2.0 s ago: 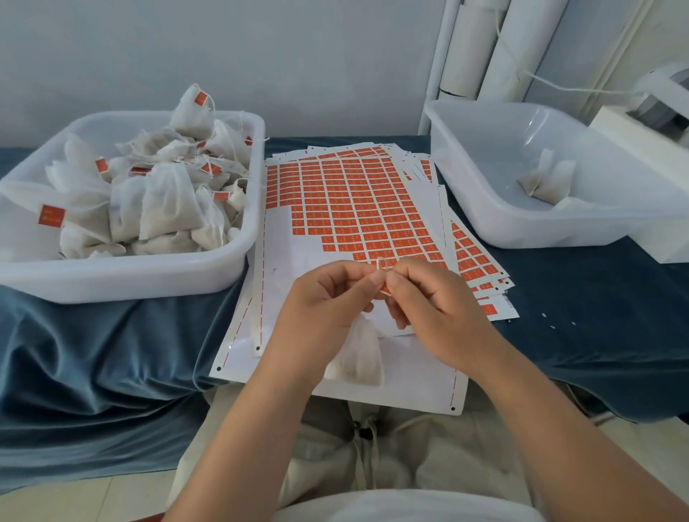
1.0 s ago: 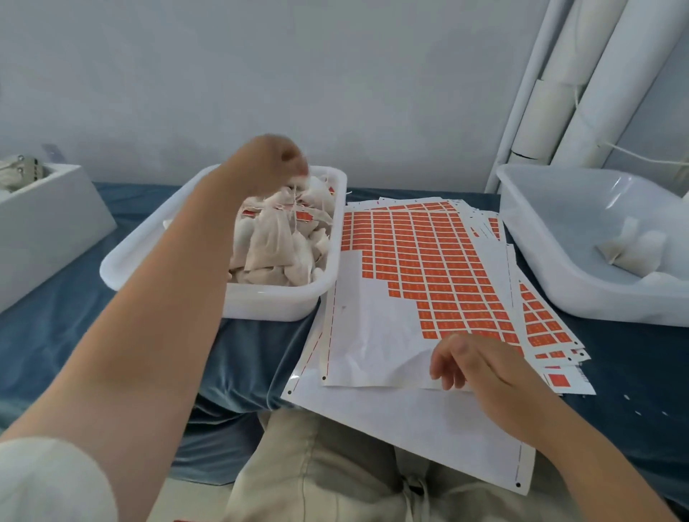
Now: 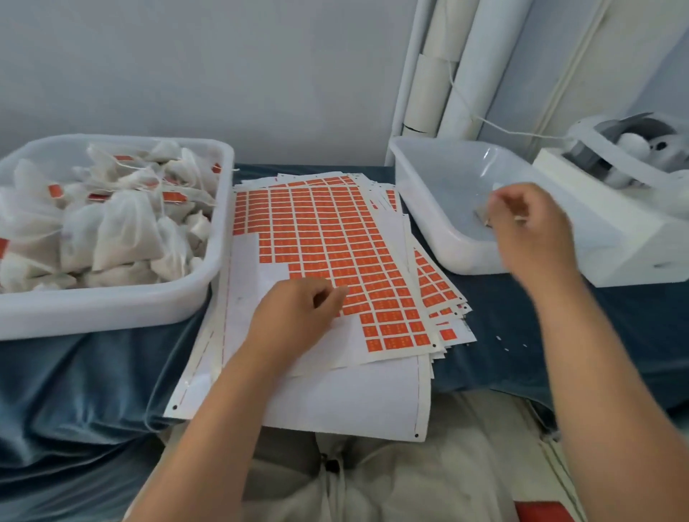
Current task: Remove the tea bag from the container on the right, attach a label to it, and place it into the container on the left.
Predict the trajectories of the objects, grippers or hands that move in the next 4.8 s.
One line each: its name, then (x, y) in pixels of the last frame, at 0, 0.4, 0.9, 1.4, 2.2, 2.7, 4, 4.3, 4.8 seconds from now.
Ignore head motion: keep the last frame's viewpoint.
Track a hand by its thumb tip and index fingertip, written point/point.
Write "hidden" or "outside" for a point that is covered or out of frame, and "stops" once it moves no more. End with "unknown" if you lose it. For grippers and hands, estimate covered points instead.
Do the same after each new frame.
white tea bag: (510, 231) (509, 229) (452, 210) (354, 338) (337, 327) (340, 374) hidden hidden hidden
sheet of orange labels: (318, 264) (318, 264) (318, 264) (318, 264) (318, 264) (318, 264) (309, 262) (308, 259) (305, 257)
left hand: (347, 291)/(337, 312) (337, 280)/(333, 306) (345, 276)/(342, 281) (381, 324)/(378, 306) (358, 304)/(362, 304) (360, 296)/(366, 338) (337, 332)/(326, 306) (330, 318)/(320, 306) (343, 300)/(357, 299)
right hand: (492, 198)/(489, 196) (512, 225)/(531, 233) (459, 175)/(473, 203) (350, 312)/(351, 313) (379, 291)/(399, 327) (389, 263)/(379, 286) (354, 345)/(357, 323) (353, 334)/(356, 326) (356, 308)/(357, 312)

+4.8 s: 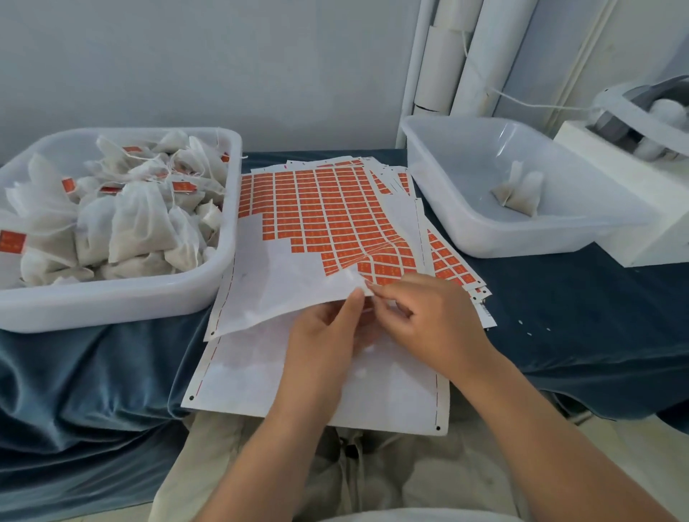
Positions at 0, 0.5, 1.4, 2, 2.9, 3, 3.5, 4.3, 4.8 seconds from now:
white tea bag: hidden hidden (400, 348) (413, 322) (347, 387) (347, 380) (335, 375) (316, 367) (321, 366)
small orange label: hidden hidden (356, 270) (355, 281) (374, 320) (372, 317) (370, 314) (359, 313) (363, 316)
left hand: (358, 286)/(373, 285) (361, 302)/(371, 330) (350, 275)/(369, 281) (357, 274)/(367, 283) (361, 314)/(378, 336) (360, 310)/(378, 334) (372, 298)/(369, 324) (361, 293)/(350, 330) (363, 299)/(360, 325)
right hand: (373, 294)/(373, 298) (376, 298)/(394, 324) (391, 262)/(380, 286) (411, 253)/(398, 219) (371, 279)/(358, 249) (374, 274)/(364, 248) (378, 274)/(364, 258) (378, 269)/(367, 258) (377, 267)/(367, 257)

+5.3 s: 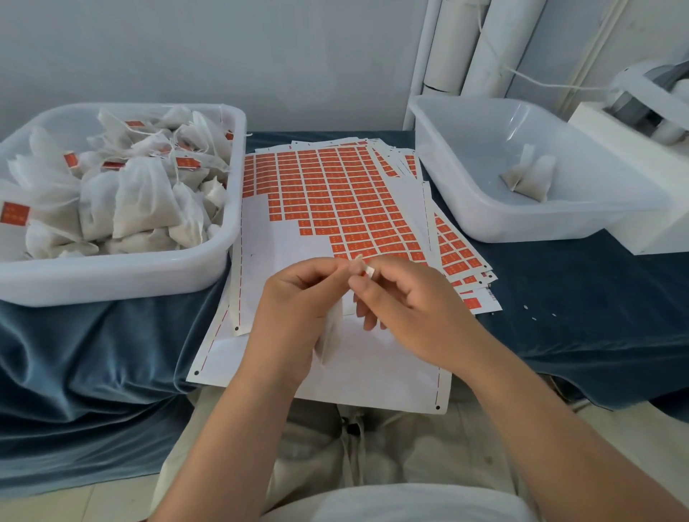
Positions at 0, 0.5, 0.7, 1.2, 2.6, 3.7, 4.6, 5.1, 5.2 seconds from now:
white tea bag: (329, 334) (349, 336) (339, 330) (119, 59) hidden hidden hidden hidden hidden
white tea bag: hidden hidden hidden hidden hidden (470, 190) (359, 300) (362, 321) (371, 319)
small orange label: (365, 270) (376, 268) (367, 271) outside (135, 126) stops
left hand: (356, 262)/(368, 268) (363, 265)/(373, 278) (355, 259)/(360, 268) outside (346, 254)/(355, 263) (358, 251)/(359, 249) (369, 267)/(375, 279) (370, 253)/(378, 293) (373, 258)/(388, 293)
right hand: (353, 277)/(352, 295) (371, 276)/(366, 298) (378, 271)/(359, 299) (359, 284)/(337, 311) (576, 220)/(593, 212) (464, 142)/(465, 153) (385, 266)/(386, 292) (405, 228)/(409, 262) (419, 221)/(417, 253)

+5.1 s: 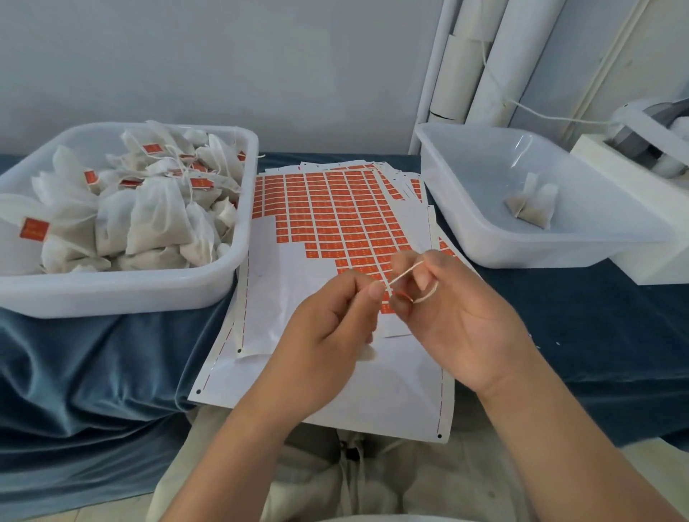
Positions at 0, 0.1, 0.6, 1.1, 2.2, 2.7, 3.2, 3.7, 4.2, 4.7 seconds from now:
white tea bag: (366, 347) (376, 345) (466, 332) hidden hidden hidden hidden (469, 334) (453, 339) (411, 355)
small orange label: hidden hidden hidden hidden hidden hidden hidden (418, 271) (411, 256) (374, 270)
left hand: (376, 278)/(383, 318) (378, 284)/(392, 318) (374, 336)/(360, 370) (378, 342)/(366, 315) (355, 297)/(359, 290) (351, 296)/(357, 287) (349, 291)/(358, 281) (337, 288)/(350, 281) (397, 323)/(411, 336) (355, 274)/(370, 269)
right hand: (411, 256)/(414, 289) (425, 250)/(422, 281) (448, 236)/(439, 264) (391, 304)/(396, 320) (376, 296)/(406, 328) (391, 299)/(411, 327) (385, 302)/(389, 324) (433, 262)/(425, 272) (428, 255)/(417, 267) (395, 270)/(386, 288)

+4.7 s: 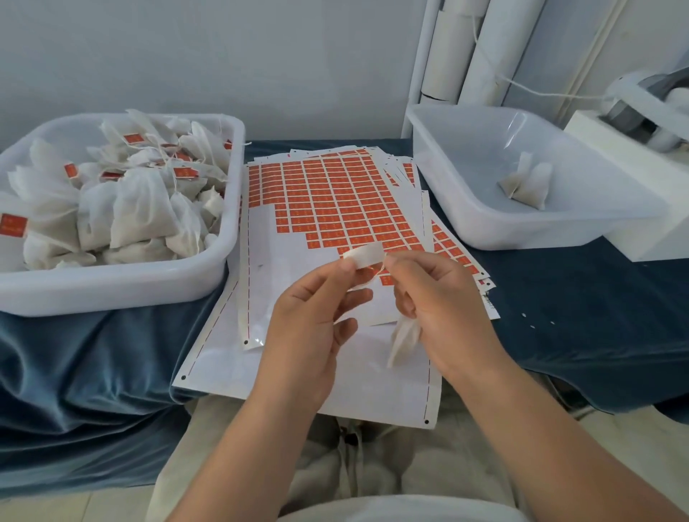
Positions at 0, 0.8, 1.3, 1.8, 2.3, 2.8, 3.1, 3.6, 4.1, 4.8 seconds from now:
white tea bag: (404, 339) (380, 321) (364, 345) (364, 360) (356, 366) (341, 352) (341, 366) (340, 364) (341, 352) (341, 353)
small orange label: (364, 255) (334, 251) (374, 281) (380, 288) (383, 295) (375, 288) (371, 296) (373, 298) (374, 291) (363, 282)
left hand: (344, 260)/(360, 254) (320, 249)/(338, 254) (363, 275)/(387, 281) (363, 283)/(384, 297) (365, 289)/(375, 317) (345, 268)/(366, 315) (367, 289)/(365, 322) (370, 276)/(363, 326) (364, 271)/(374, 295) (349, 269)/(365, 282)
right hand: (386, 254)/(377, 273) (390, 251)/(380, 237) (382, 260)/(377, 211) (385, 260)/(379, 214) (385, 262)/(370, 225) (384, 257)/(370, 226) (378, 260)/(363, 234) (379, 256)/(370, 232) (390, 241)/(373, 208) (366, 280)/(363, 309)

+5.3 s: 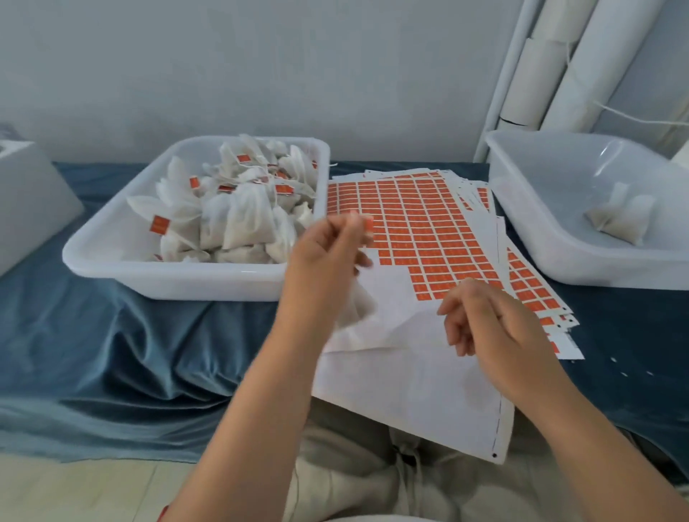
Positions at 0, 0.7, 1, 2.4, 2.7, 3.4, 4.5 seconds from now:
white tea bag: hidden hidden hidden (580, 218) (599, 210) (607, 176) (403, 305)
left hand: (360, 218)/(374, 234) (284, 152)/(276, 185) (290, 103)/(305, 128) (423, 300)/(426, 315) (425, 303)/(428, 318) (446, 295)/(452, 305) (427, 286)/(425, 314)
right hand: (464, 283)/(441, 315) (458, 300)/(432, 329) (451, 301)/(446, 325) (582, 214)/(577, 217) (588, 213)/(591, 197) (606, 171)/(594, 162) (433, 301)/(435, 330)

